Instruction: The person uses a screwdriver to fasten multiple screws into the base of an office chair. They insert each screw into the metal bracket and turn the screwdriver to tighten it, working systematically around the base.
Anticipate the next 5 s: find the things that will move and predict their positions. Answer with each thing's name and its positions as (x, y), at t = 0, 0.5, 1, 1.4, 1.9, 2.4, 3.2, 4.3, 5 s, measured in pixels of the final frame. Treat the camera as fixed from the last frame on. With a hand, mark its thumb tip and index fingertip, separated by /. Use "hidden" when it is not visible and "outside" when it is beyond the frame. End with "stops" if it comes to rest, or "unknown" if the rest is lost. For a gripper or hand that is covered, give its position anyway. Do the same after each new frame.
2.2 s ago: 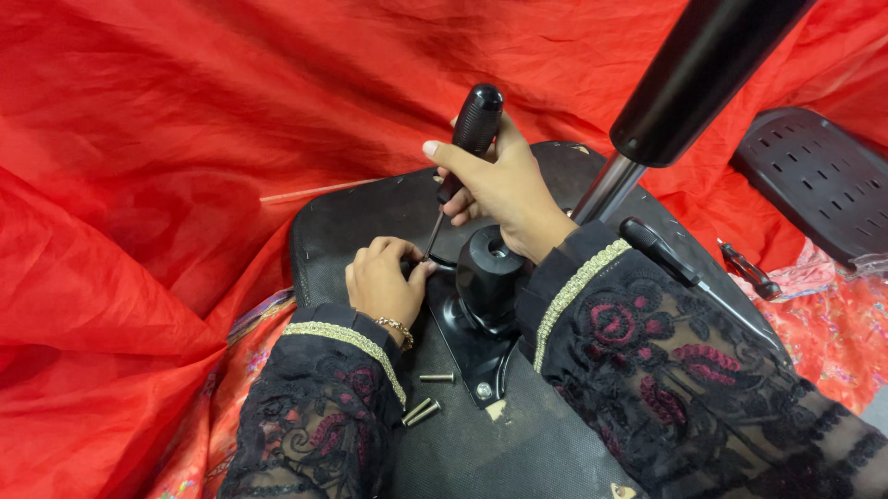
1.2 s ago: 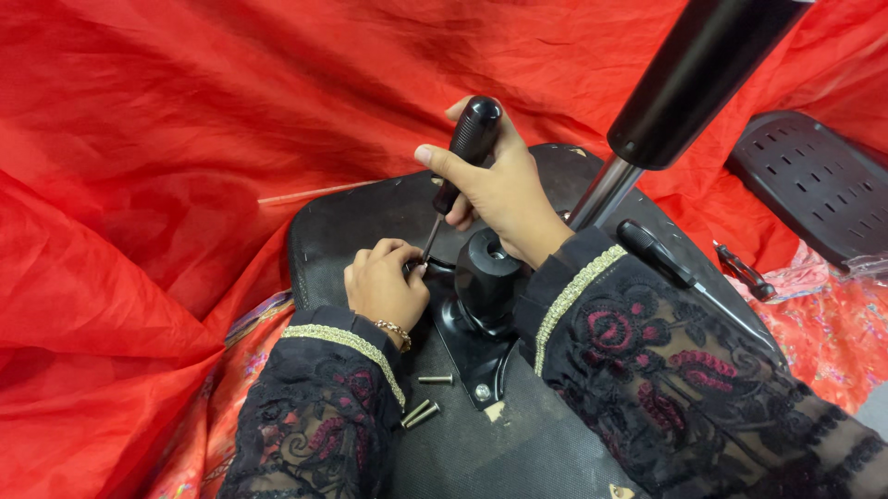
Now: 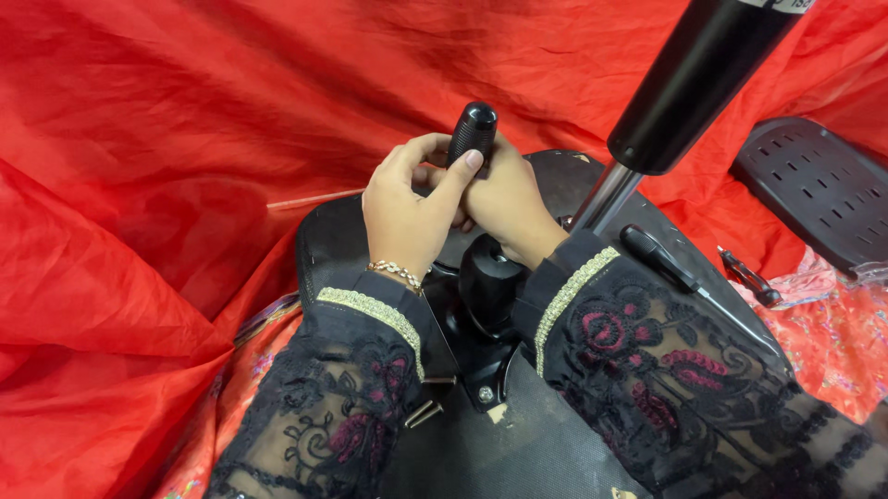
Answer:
screwdriver with thick black textured handle: (466, 158) (449, 156) (442, 159) (447, 158) (451, 157) (448, 157) (451, 153) stops
left hand: (476, 151)/(451, 136) (483, 155)/(440, 148) (484, 158)/(442, 140) (480, 159)/(437, 122) (485, 165)/(443, 120) (480, 158)/(444, 128) (475, 160)/(439, 115) (472, 154)/(441, 126) (482, 163)/(447, 135)
right hand: (431, 169)/(450, 154) (443, 180)/(450, 174) (437, 182)/(443, 184) (441, 179)/(436, 183) (442, 175)/(435, 179) (444, 181)/(443, 176) (441, 190)/(438, 168) (444, 175)/(446, 170) (447, 174)/(451, 174)

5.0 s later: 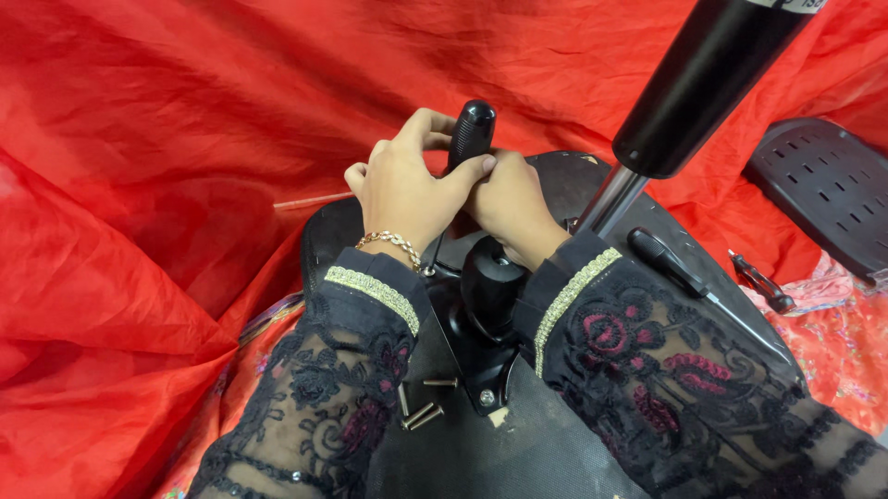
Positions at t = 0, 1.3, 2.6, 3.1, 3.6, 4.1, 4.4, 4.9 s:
screwdriver with thick black textured handle: (465, 154) (454, 152) (457, 155) (452, 149) (458, 153) (448, 150) (440, 147) (468, 148)
left hand: (489, 162)/(455, 135) (479, 152)/(445, 126) (479, 170)/(453, 143) (475, 146)/(453, 130) (486, 160)/(458, 146) (477, 144)/(444, 132) (464, 139)/(440, 130) (475, 158)/(454, 135)
right hand: (454, 174)/(458, 173) (439, 188)/(433, 171) (450, 196)/(437, 171) (439, 187)/(446, 176) (441, 184)/(451, 180) (437, 185)/(437, 167) (441, 188)/(435, 179) (455, 175)/(481, 76)

